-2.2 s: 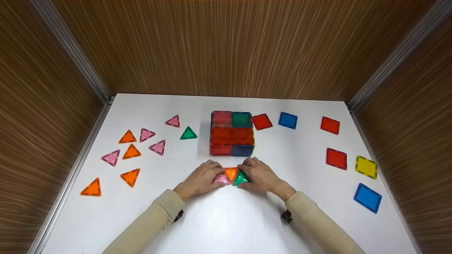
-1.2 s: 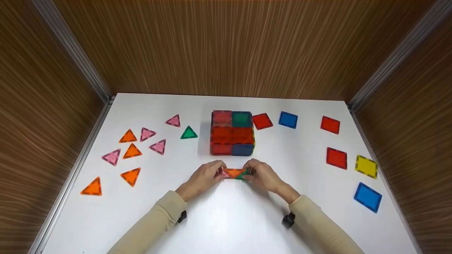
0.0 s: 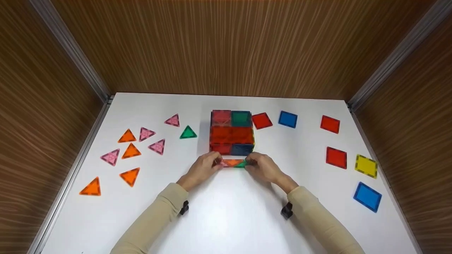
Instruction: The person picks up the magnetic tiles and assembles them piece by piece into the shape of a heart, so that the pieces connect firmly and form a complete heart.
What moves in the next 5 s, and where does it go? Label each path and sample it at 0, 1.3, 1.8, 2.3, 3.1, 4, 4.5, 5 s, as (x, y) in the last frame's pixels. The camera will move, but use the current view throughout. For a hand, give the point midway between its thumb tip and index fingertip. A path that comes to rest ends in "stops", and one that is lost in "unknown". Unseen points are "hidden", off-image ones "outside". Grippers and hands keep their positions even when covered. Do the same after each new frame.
green triangle tile: (188, 133) (188, 133) (189, 133) (190, 133) (201, 166) (235, 189) stops
left hand: (226, 163) (199, 145) (197, 130) (198, 131) (212, 165) (244, 192) (203, 161) (173, 144)
right hand: (250, 164) (250, 164) (250, 164) (250, 165) (250, 165) (250, 164) (253, 174) (236, 189)

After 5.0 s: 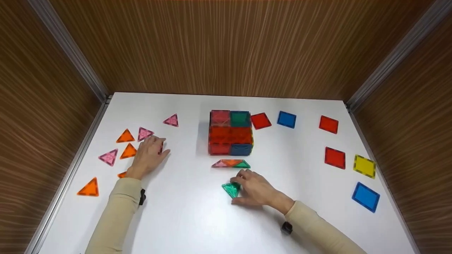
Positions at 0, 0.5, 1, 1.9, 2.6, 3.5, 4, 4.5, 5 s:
pink triangle tile: (160, 147) (158, 146) (177, 161) (223, 187) (228, 189) stops
orange triangle tile: (125, 175) (125, 175) (125, 175) (125, 175) (125, 175) (132, 175) (130, 176) (141, 176) (189, 182)
left hand: (172, 144) (164, 146) (185, 160) (229, 187) (230, 186) (146, 171) (139, 173) (149, 174) (196, 180)

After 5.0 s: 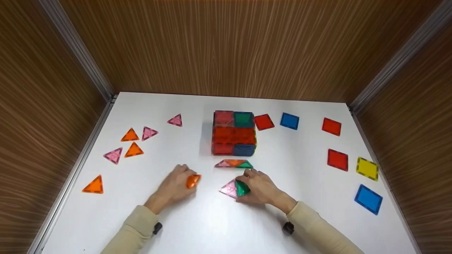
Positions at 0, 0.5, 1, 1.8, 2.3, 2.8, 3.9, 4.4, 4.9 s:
green triangle tile: (242, 187) (241, 188) (241, 189) (241, 186) (243, 182) (243, 175) stops
pink triangle tile: (230, 188) (230, 190) (230, 192) (232, 189) (233, 182) (233, 173) stops
orange triangle tile: (193, 181) (218, 184) (222, 185) (222, 185) (222, 181) (223, 174) stops
left hand: (199, 179) (224, 183) (227, 185) (226, 187) (227, 182) (224, 175) (156, 166) (113, 180) (110, 182)
right hand: (239, 188) (239, 188) (240, 190) (244, 190) (249, 182) (252, 175) stops

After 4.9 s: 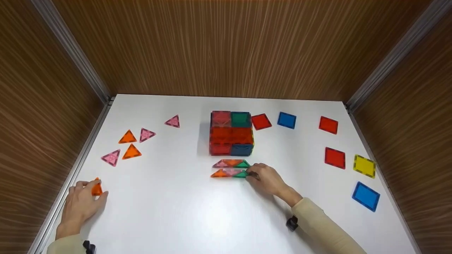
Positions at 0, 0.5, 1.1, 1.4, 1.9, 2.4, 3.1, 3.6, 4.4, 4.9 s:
orange triangle tile: (95, 188) (121, 182) (195, 185) (220, 194) (235, 200) (234, 199) (234, 199) (237, 198) (241, 197) (241, 197)
orange triangle tile: (131, 152) (131, 152) (131, 152) (131, 152) (131, 152) (131, 152) (133, 152) (135, 152) (150, 161) (166, 170)
left hand: (108, 185) (133, 178) (204, 186) (229, 195) (243, 203) (217, 186) (155, 150) (146, 151) (161, 161) (177, 168)
right hand: (251, 174) (251, 174) (251, 174) (251, 174) (252, 174) (253, 178) (235, 199) (240, 199) (243, 198) (243, 198)

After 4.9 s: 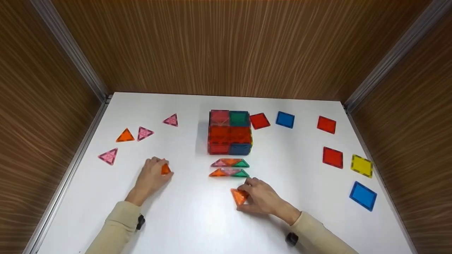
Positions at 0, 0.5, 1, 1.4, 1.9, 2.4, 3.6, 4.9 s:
orange triangle tile: (165, 169) (206, 191) (230, 200) stops
pink triangle tile: (172, 121) (172, 121) (172, 121) (172, 121) (172, 121) (172, 121) (173, 130) (192, 179)
left hand: (175, 167) (216, 190) (237, 199) (235, 197) (195, 165) (180, 133) (180, 131) (200, 180)

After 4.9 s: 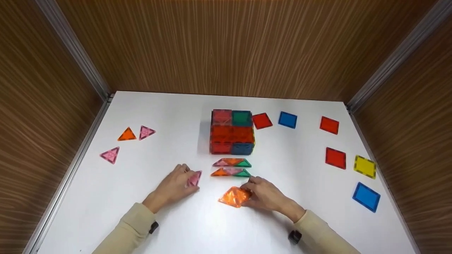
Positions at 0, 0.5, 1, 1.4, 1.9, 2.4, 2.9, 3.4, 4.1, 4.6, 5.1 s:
orange triangle tile: (241, 195) (240, 196) (240, 197) (242, 198) (243, 198) (243, 191) (241, 185) stops
orange triangle tile: (230, 198) (229, 199) (230, 201) (233, 203) (233, 203) (233, 191) (231, 184) stops
pink triangle tile: (194, 179) (211, 193) (221, 196) (223, 199) (223, 199) (222, 190) (220, 185) stops
pink triangle tile: (111, 155) (111, 155) (111, 155) (111, 155) (111, 155) (111, 155) (111, 155) (111, 155) (114, 153) (112, 155) (125, 159)
left hand: (202, 180) (219, 193) (227, 197) (227, 196) (229, 201) (226, 190) (220, 184) (213, 179) (130, 149) (122, 155) (133, 160)
right hand: (245, 195) (244, 195) (244, 196) (242, 200) (243, 200) (248, 192) (250, 184) stops

